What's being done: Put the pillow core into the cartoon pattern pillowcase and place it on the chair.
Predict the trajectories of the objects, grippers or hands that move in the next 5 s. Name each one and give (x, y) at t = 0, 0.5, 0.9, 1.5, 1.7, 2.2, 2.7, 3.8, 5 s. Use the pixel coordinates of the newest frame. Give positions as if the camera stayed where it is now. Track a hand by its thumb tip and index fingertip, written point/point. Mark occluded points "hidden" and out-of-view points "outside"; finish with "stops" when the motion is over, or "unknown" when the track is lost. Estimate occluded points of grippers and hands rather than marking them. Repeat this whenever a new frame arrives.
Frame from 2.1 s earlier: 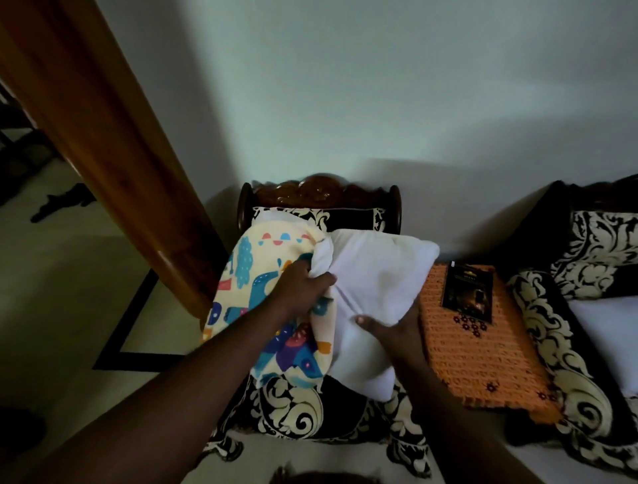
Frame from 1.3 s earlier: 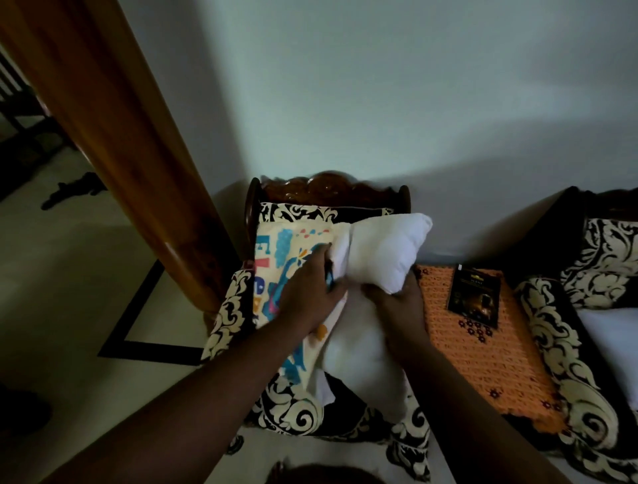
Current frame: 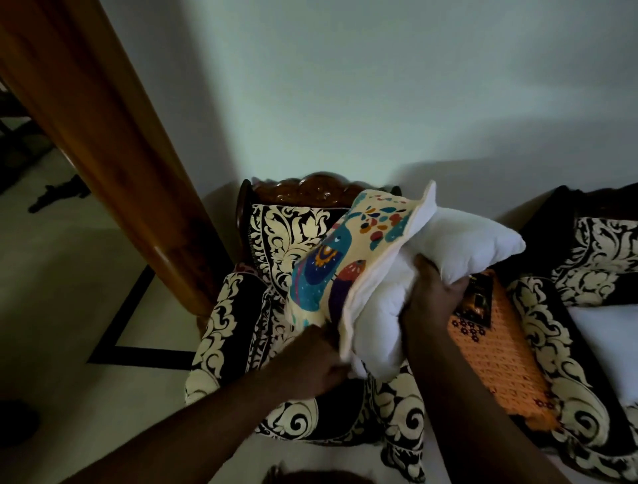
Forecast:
white pillow core: (424, 264) (399, 262) (394, 277) (407, 276) (402, 292) (408, 328) (405, 324) (422, 337) hidden
blue elephant and bird pillowcase: (344, 261) (346, 282) (343, 313) (363, 282) (376, 289) (419, 380) (422, 352) (439, 352) (447, 346)
left hand: (354, 368)/(344, 364) (363, 243)/(348, 236) (346, 233)/(354, 234) (401, 312)/(373, 295) (382, 311)/(373, 315) (393, 321)/(379, 321) (376, 303)/(374, 287) (397, 315)/(400, 305) (418, 304)/(419, 304)
right hand: (418, 257)/(450, 251) (373, 285)/(405, 268) (375, 307)/(380, 291) (387, 311)/(399, 305) (388, 307)/(411, 297) (411, 344)/(424, 321) (405, 348)/(416, 320) (430, 372)/(440, 380) (489, 349)/(512, 375)

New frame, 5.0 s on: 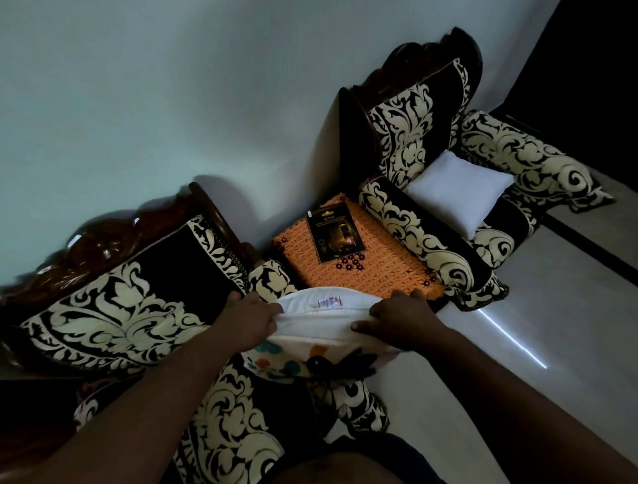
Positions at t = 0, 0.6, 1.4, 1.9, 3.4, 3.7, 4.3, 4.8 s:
blue elephant and bird pillowcase: (321, 344) (340, 345) (317, 357) (340, 354) (339, 336) (337, 329) (340, 314) (304, 306)
left hand: (274, 319)/(277, 313) (266, 313)/(274, 316) (272, 308)/(263, 311) (338, 378)/(338, 321) (318, 349)/(323, 301) (318, 339)/(322, 294) (250, 279)/(245, 279) (193, 301)/(188, 307)
right hand: (352, 325)/(384, 328) (362, 295)/(388, 313) (332, 314)/(345, 319) (360, 302)/(368, 308) (366, 299)/(370, 304) (367, 312)/(372, 294) (417, 264)/(420, 268) (374, 237)/(376, 243)

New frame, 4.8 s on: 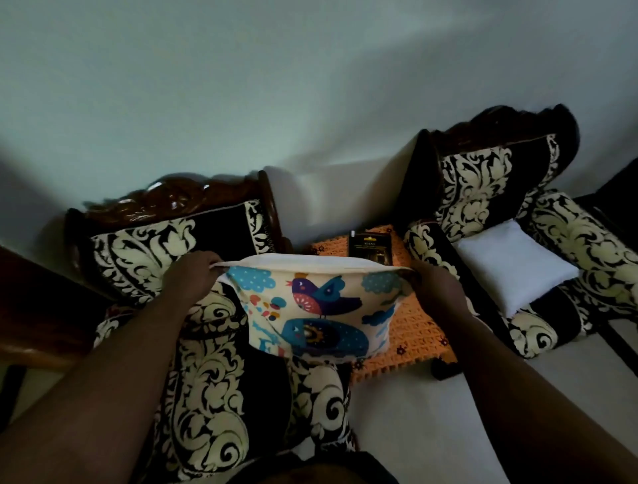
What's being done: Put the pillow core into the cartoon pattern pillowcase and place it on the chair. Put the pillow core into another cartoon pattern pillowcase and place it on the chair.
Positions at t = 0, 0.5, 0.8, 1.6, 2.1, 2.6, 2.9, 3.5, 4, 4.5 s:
blue elephant and bird pillowcase: (317, 309) (180, 338) (137, 377) (189, 304) (192, 293) (178, 295) (148, 322) (79, 413) (79, 413) hidden
left hand: (227, 267)/(221, 271) (65, 303)/(72, 303) (21, 333)/(27, 331) (114, 311)/(116, 313) (118, 286)/(119, 285) (119, 296)/(116, 298) (100, 336)/(97, 331) outside outside unknown
right hand: (405, 272)/(404, 278) (288, 275)/(288, 278) (248, 296)/(251, 305) (258, 272)/(262, 276) (248, 256)/(254, 255) (225, 269)/(246, 258) (195, 317)/(204, 302) (66, 421)/(111, 381) outside unknown

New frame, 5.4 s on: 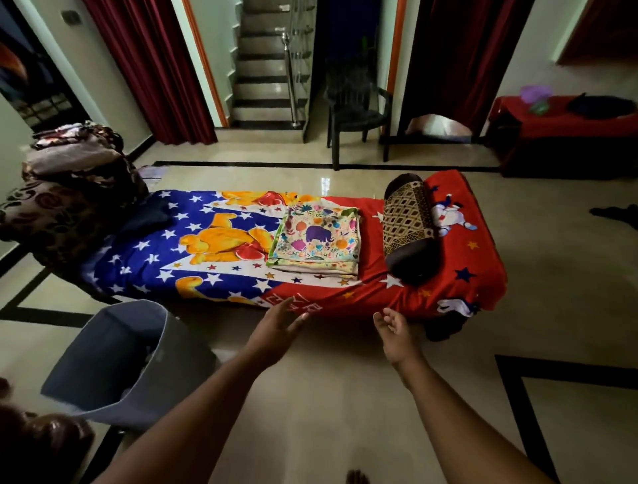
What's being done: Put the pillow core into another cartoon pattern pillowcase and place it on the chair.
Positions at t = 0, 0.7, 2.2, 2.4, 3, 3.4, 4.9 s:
purple elephant floral pillowcase: (317, 237) (317, 237) (319, 230) (321, 221) (321, 190) (317, 186) outside
left hand: (310, 315)/(295, 295) (297, 245)/(288, 242) (330, 237)/(322, 238) (331, 234)/(324, 231) (314, 175)/(323, 168) (334, 149)/(332, 157) outside
right hand: (374, 315)/(383, 310) (349, 247)/(357, 248) (346, 253)/(351, 260) (343, 238)/(344, 244) (330, 180)/(336, 177) (339, 193)/(348, 202) outside

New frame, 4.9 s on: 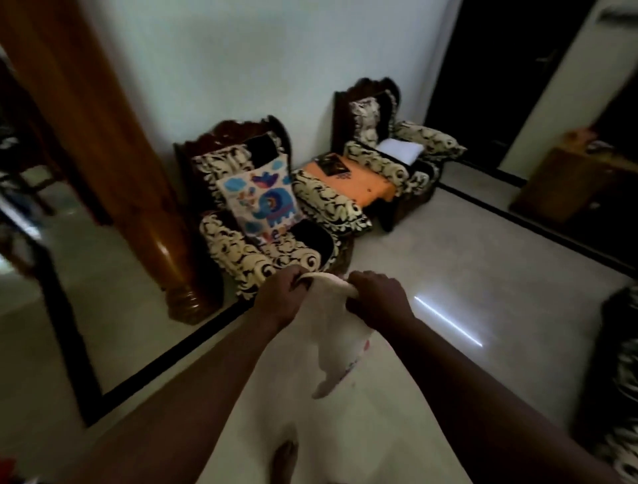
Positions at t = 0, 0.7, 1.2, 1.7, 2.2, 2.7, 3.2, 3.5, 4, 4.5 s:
purple elephant floral pillowcase: (324, 329) (398, 281) (492, 286) (520, 268) (556, 242) (570, 224) (549, 182) (528, 176) (526, 137) (500, 137)
left hand: (311, 278)/(310, 278) (417, 250)/(405, 253) (486, 238)/(472, 242) (480, 226)/(472, 229) (553, 214)/(557, 188) (581, 198)/(577, 199) (557, 147)/(551, 152) (529, 154)/(522, 146) (531, 121)/(533, 122) (506, 102)/(505, 103)
right hand: (348, 305)/(347, 285) (461, 268)/(490, 262) (557, 306)/(556, 318) (584, 281)/(587, 271) (580, 208)/(585, 198) (590, 201)/(601, 193) (594, 197)/(597, 197) (572, 158)/(569, 155) (533, 139)/(548, 133) (516, 149)/(511, 157)

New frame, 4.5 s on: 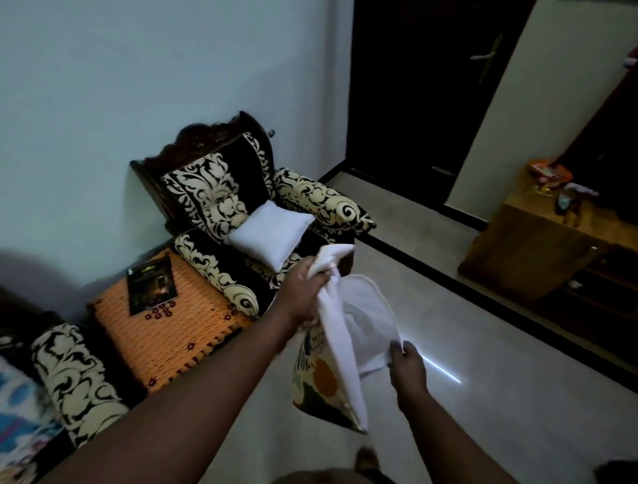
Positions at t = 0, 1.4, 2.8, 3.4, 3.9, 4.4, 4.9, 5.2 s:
purple elephant floral pillowcase: (341, 339) (309, 230) (279, 232) (272, 218) (271, 220) (271, 221) (273, 219) (267, 218)
white pillow core: (270, 234) (270, 234) (270, 234) (270, 234) (268, 229) (265, 231) (265, 198) (272, 175)
left hand: (332, 273)/(332, 271) (267, 203)/(267, 213) (240, 227)/(246, 233) (239, 218)/(242, 228) (244, 221)/(245, 230) (242, 222)/(244, 231) (238, 216)/(241, 227) (233, 211)/(235, 223)
right hand: (393, 341)/(387, 352) (363, 204)/(357, 199) (295, 207)/(300, 205) (284, 212)/(290, 215) (281, 218)/(293, 211) (269, 220)/(283, 215) (275, 189)/(275, 184) (290, 170)/(284, 159)

